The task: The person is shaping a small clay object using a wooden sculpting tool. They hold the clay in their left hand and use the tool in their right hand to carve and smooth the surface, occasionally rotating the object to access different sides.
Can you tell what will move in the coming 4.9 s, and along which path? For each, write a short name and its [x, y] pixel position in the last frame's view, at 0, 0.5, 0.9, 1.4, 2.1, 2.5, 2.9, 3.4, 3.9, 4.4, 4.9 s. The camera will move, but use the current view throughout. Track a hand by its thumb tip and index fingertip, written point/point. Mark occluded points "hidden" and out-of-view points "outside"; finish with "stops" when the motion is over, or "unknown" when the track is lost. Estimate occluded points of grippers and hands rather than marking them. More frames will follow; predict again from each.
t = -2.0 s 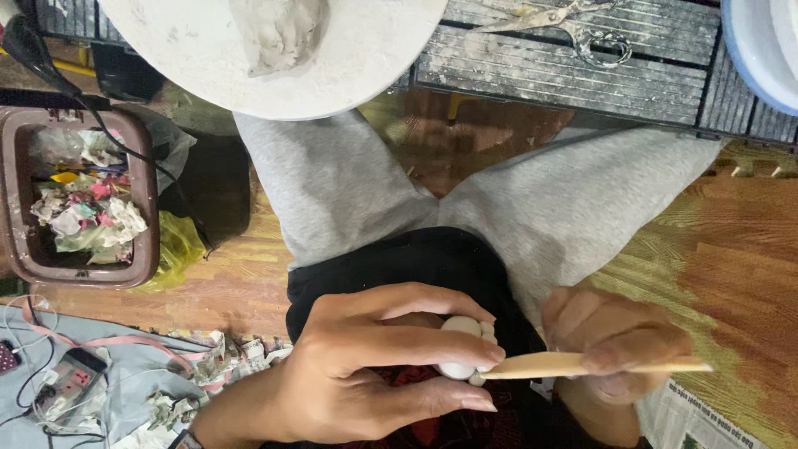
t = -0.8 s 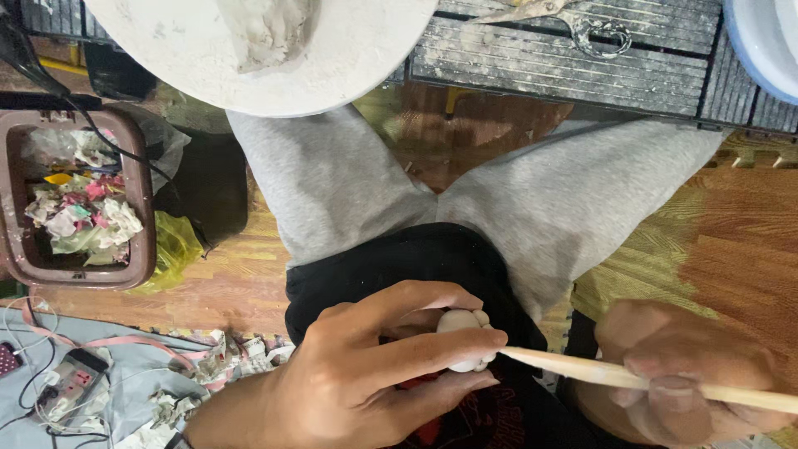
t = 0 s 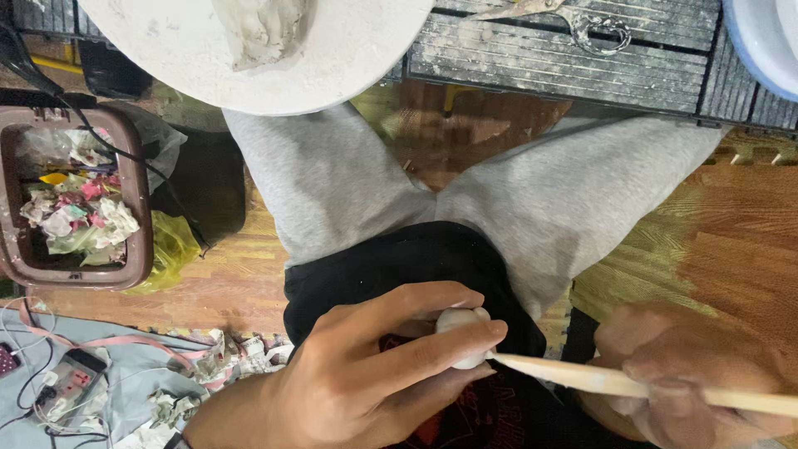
small gray clay figurine: [465, 338] [466, 340] [469, 341] [468, 344] [465, 343] [468, 356] [458, 336] [470, 217] [455, 175] [471, 203] [460, 206]
wooden sculpting knife: [646, 387] [641, 382] [636, 403] [646, 377] [604, 342] [601, 343] [610, 357] [622, 252] [655, 193] [594, 179] [694, 300]
left hand: [485, 377]/[500, 330] [480, 383]/[494, 338] [483, 387]/[496, 321] [486, 384]/[501, 338] [484, 385]/[491, 349] [491, 380]/[489, 339] [481, 359]/[477, 317] [489, 247]/[490, 219] [459, 213]/[453, 196] [448, 221]/[438, 197] [419, 182]/[458, 163]
right hand: [649, 369]/[629, 355] [657, 378]/[641, 361] [642, 387]/[622, 374] [654, 353]/[636, 356] [625, 325]/[598, 331] [628, 326]/[594, 344] [629, 356]/[602, 347] [661, 251]/[623, 246] [669, 216]/[644, 202] [449, 253]/[534, 211] [671, 297]/[699, 257]

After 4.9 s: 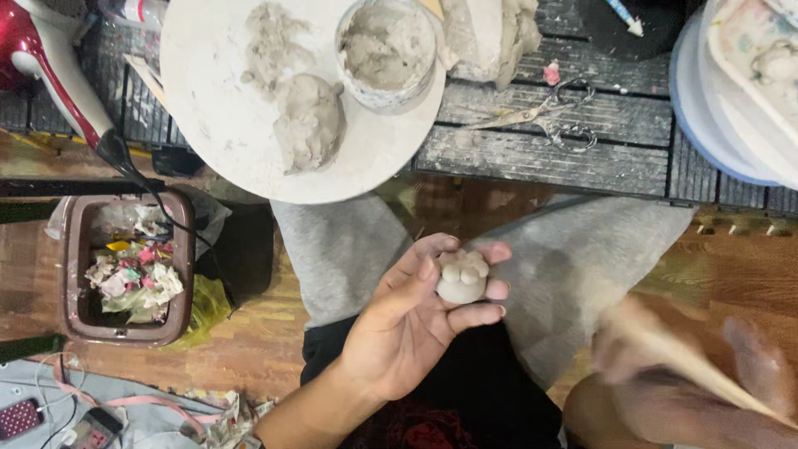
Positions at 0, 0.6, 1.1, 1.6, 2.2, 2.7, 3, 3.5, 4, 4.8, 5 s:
small gray clay figurine: [461, 277] [459, 305] [456, 306] [452, 301] [454, 314] [468, 314] [472, 305] [474, 285] [462, 351] [485, 373] [482, 365]
wooden sculpting knife: [701, 372] [560, 413] [547, 413] [521, 407] [637, 419] [621, 411] [641, 364] [611, 321] [633, 435] [644, 409] [693, 394]
left hand: [425, 255]/[459, 239] [445, 333]/[447, 285] [448, 339]/[446, 289] [445, 332]/[437, 288] [431, 314]/[458, 286] [440, 304]/[479, 296] [451, 302]/[479, 260] [454, 293]/[473, 246] [441, 364]/[450, 313] [487, 427]/[485, 353] [490, 416]/[483, 353]
right hand: [676, 368]/[700, 327] [555, 426]/[568, 390] [541, 397]/[565, 379] [513, 413]/[532, 393] outside/[613, 419] [696, 419]/[602, 365] [732, 387]/[638, 345] [622, 335]/[609, 312] [632, 443]/[617, 396] [695, 423]/[646, 385] [727, 416]/[674, 417]

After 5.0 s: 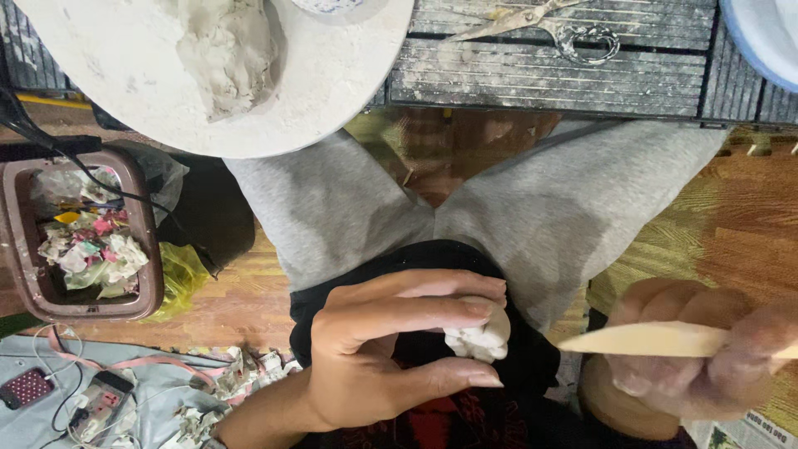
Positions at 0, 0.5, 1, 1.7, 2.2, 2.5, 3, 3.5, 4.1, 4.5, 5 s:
small gray clay figurine: [479, 331] [479, 321] [476, 325] [475, 336] [476, 342] [472, 336] [474, 334] [474, 331] [479, 350] stops
wooden sculpting knife: [711, 342] [661, 357] [663, 346] [663, 347] [661, 384] [638, 408] [634, 408] [663, 390] [659, 363] [660, 374] [659, 374]
left hand: [489, 382]/[479, 318] [488, 369]/[485, 297] [485, 371]/[482, 305] [478, 378]/[478, 313] [466, 384]/[477, 321] [467, 381]/[472, 323] [480, 381]/[479, 318] [478, 372]/[476, 292] [476, 384]/[483, 345] [481, 388]/[488, 343] [483, 391]/[486, 357]
right hand: [746, 362]/[688, 368] [681, 373]/[649, 333] [701, 365]/[664, 321] [686, 353]/[658, 328] [679, 400]/[656, 363] [634, 426]/[642, 390] [621, 427]/[627, 393] [677, 413]/[664, 381] [663, 382]/[643, 347] [650, 399]/[644, 363] [651, 387]/[650, 357]

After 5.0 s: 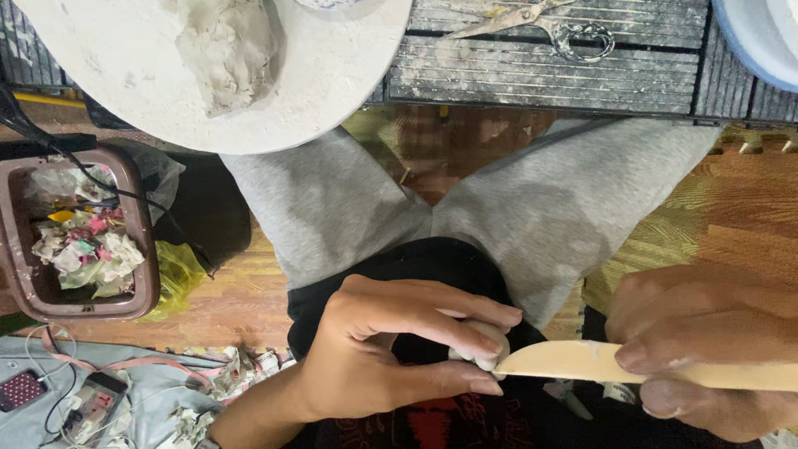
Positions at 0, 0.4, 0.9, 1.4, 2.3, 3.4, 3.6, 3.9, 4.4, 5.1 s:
small gray clay figurine: [480, 344] [479, 342] [476, 325] [474, 325] [472, 301] [453, 323] [451, 312] [440, 294] [449, 271] [463, 307]
wooden sculpting knife: [655, 367] [655, 365] [654, 338] [656, 322] [661, 338] [599, 401] [568, 408] [591, 409] [614, 364] [608, 410]
left hand: [482, 385]/[485, 352] [482, 382]/[486, 350] [483, 367]/[489, 331] [481, 364]/[491, 328] [478, 342]/[484, 306] [468, 366]/[445, 328] [463, 350]/[421, 267] [465, 328]/[444, 271] [451, 308]/[446, 251] [465, 337]/[465, 288]
right hand: [646, 379]/[646, 350] [652, 381]/[643, 349] [640, 385]/[592, 338] [613, 342]/[607, 334] [637, 358]/[609, 323] [579, 391]/[576, 377] [582, 391]/[579, 372] [594, 380]/[582, 366] [611, 367]/[618, 344] [603, 417]/[597, 372]

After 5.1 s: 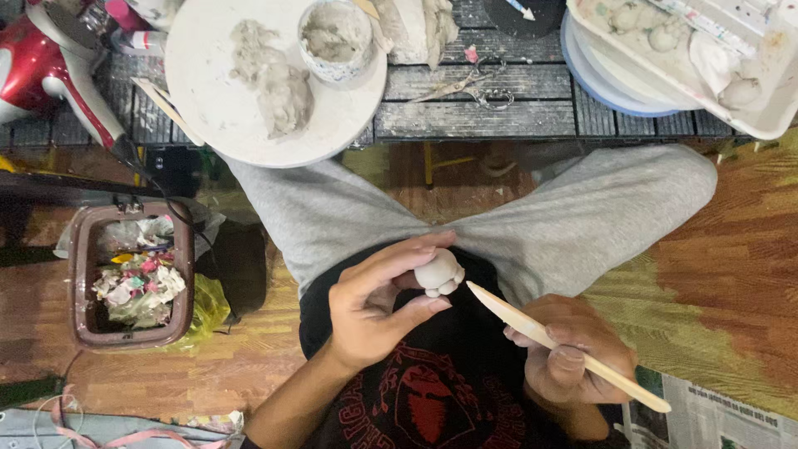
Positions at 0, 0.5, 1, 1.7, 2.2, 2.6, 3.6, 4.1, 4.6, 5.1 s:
small gray clay figurine: [438, 272] [434, 283] [433, 305] [432, 353] [439, 289] [438, 302] [450, 356] [448, 362] [450, 398] [455, 410]
wooden sculpting knife: [567, 350] [551, 357] [552, 378] [582, 391] [613, 348] [611, 371] [596, 440] [619, 440] outside outside
left hand: [444, 304]/[435, 250] [444, 320]/[425, 273] [439, 333]/[418, 298] [419, 395]/[417, 313] [416, 295]/[454, 253] [422, 333]/[440, 270] [458, 396]/[459, 323] [461, 392]/[452, 333] [468, 429]/[454, 373] [469, 444]/[456, 384]
right hand: [563, 355]/[554, 323] [554, 378]/[540, 339] [557, 401]/[553, 370] [599, 403]/[584, 380] [618, 370]/[603, 347] [610, 388]/[606, 362] outside outside/[610, 440] outside outside

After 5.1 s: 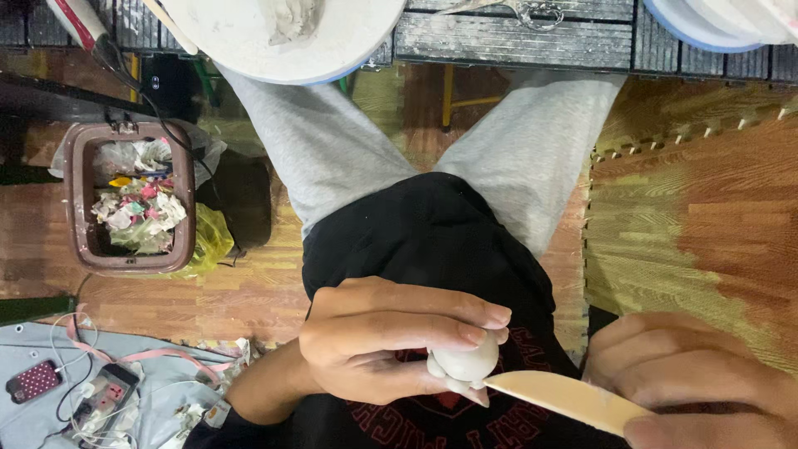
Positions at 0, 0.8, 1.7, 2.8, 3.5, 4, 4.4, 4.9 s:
small gray clay figurine: [464, 358] [465, 365] [460, 363] [452, 366] [447, 364] [443, 366] [456, 352] [457, 347]
wooden sculpting knife: [633, 422] [634, 422] [643, 416] [628, 411] [619, 421] [625, 424] [631, 411] [612, 413]
left hand: [476, 392]/[469, 333] [473, 393]/[472, 337] [471, 395]/[472, 334] [465, 403]/[464, 362] [462, 401]/[460, 358] [447, 391]/[446, 343] [447, 397]/[484, 312] [449, 378]/[482, 310]
right hand: [646, 448]/[638, 426] outside/[642, 426] [648, 442]/[638, 422] [631, 425]/[626, 394] [624, 442]/[625, 417] [645, 436]/[633, 404] [631, 373]/[607, 360] [653, 424]/[640, 411]

